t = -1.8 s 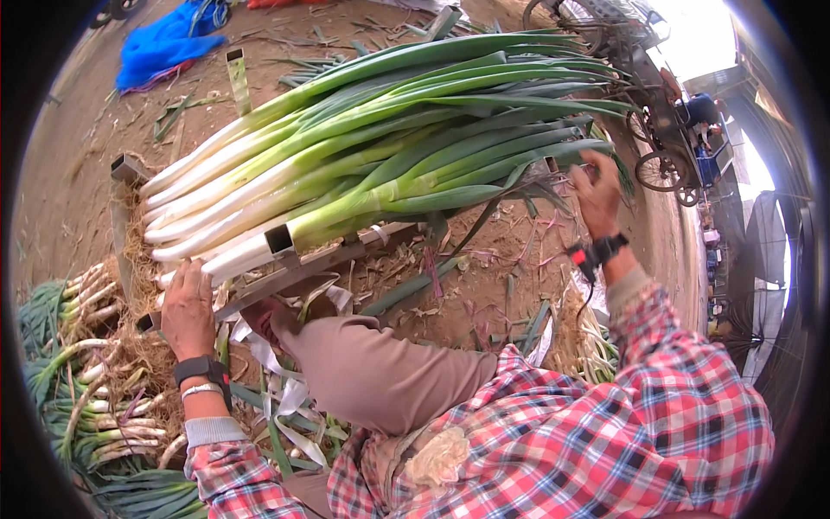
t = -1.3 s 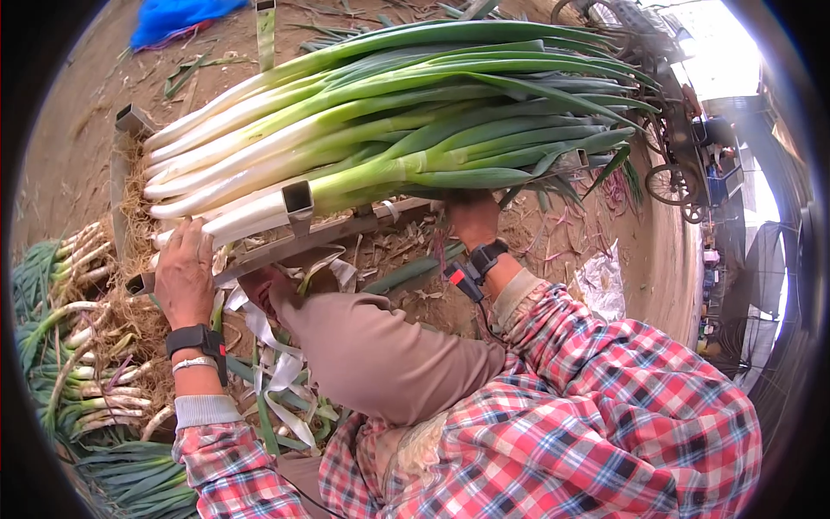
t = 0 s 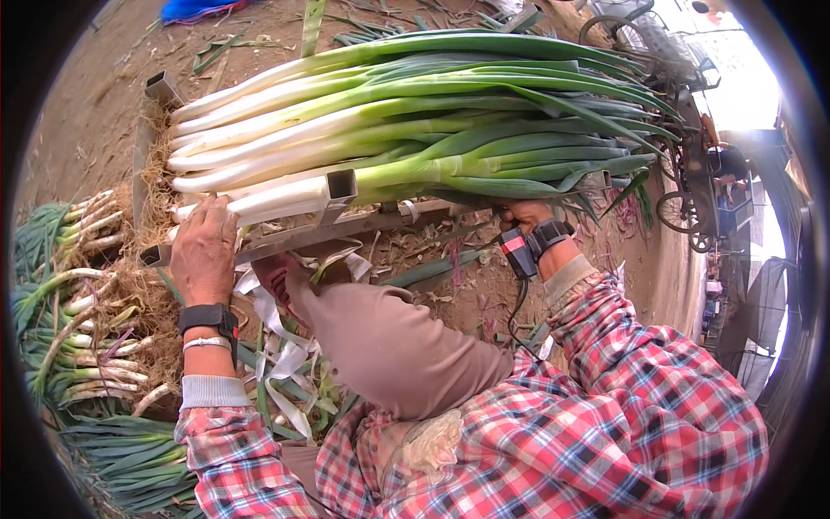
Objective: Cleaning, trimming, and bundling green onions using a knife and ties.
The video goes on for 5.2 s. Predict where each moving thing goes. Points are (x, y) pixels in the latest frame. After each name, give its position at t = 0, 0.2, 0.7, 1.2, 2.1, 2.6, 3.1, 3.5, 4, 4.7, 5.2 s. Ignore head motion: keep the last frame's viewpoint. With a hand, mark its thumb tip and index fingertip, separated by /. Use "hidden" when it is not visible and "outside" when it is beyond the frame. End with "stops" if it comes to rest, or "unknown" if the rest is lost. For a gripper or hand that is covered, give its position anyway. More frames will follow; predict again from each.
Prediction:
long green onion with curved white stalk: hidden hidden hidden hidden (284, 514) (284, 514) (284, 514) (284, 512) outside outside outside
long outer onion leaf with withered tip: hidden hidden hidden hidden hidden (279, 419) (279, 419) (260, 440) (228, 475) outside (202, 244)
right hand: (488, 192)/(491, 193) (477, 192)/(476, 192) (521, 209)/(519, 211) (429, 176)/(417, 144) (366, 119)/(343, 108) (180, 448)/(165, 431) (285, 431)/(270, 428) (307, 462)/(290, 458) outside outside (237, 334)/(237, 328)

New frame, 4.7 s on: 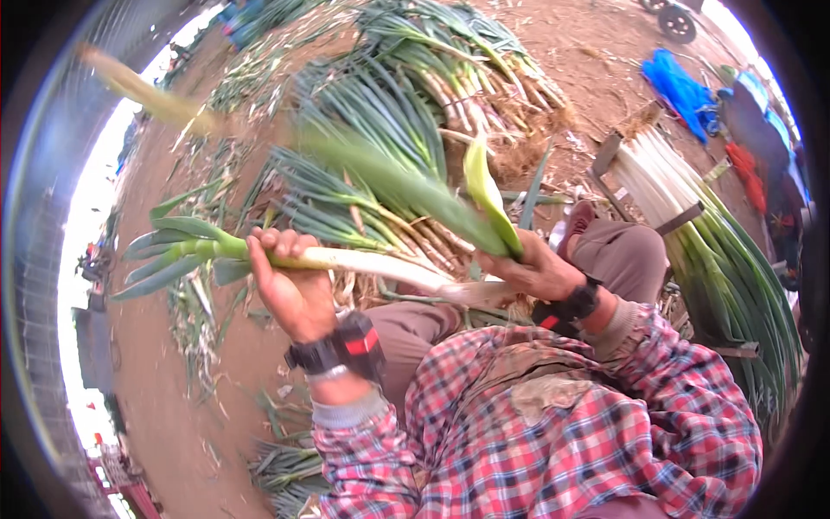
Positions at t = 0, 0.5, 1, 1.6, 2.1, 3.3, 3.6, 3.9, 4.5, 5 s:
long green onion with curved white stalk: (296, 257) (184, 363) (245, 301) (356, 236) (402, 181) (298, 277) (329, 267) (338, 280) (356, 275) (356, 287)
long outer onion leaf with withered tip: (389, 175) (576, 177) hidden hidden hidden hidden hidden hidden hidden hidden
short broad green onion leaf: (231, 270) (127, 386) (230, 293) (313, 297) (308, 336) stops
left hand: (244, 241)/(260, 240) (124, 366)/(129, 350) (231, 314)/(228, 280) (394, 269)/(373, 283) (234, 294)/(260, 271) (211, 249)/(250, 231) (259, 235)/(295, 217) (271, 242)/(313, 228) (257, 232)/(323, 231) (240, 247)/(327, 199)
right hand: (483, 263)/(471, 248) (564, 208)/(563, 208) (301, 359)/(282, 327) (415, 304)/(399, 269) (435, 205)/(413, 226) (537, 254)/(534, 245) (400, 292)/(396, 276) (404, 304)/(412, 289) (403, 303)/(404, 278) (421, 256)/(413, 275)

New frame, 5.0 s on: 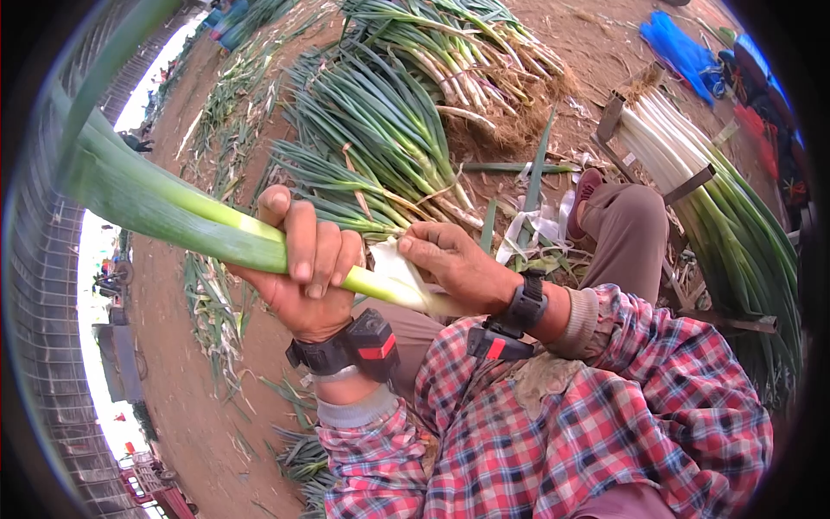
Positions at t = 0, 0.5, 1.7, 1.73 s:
long green onion with curved white stalk: (337, 272) (282, 272) (199, 378) (197, 379)
pale strip of onion skin: (393, 263) (497, 232) (163, 259) (146, 275)
left hand: (209, 245)/(280, 190) (190, 241)/(208, 209) (136, 402)/(128, 345) (135, 406)/(125, 347)
right hand: (404, 237)/(399, 256) (498, 203)/(483, 216) (294, 285)/(255, 246) (285, 326)/(245, 278)

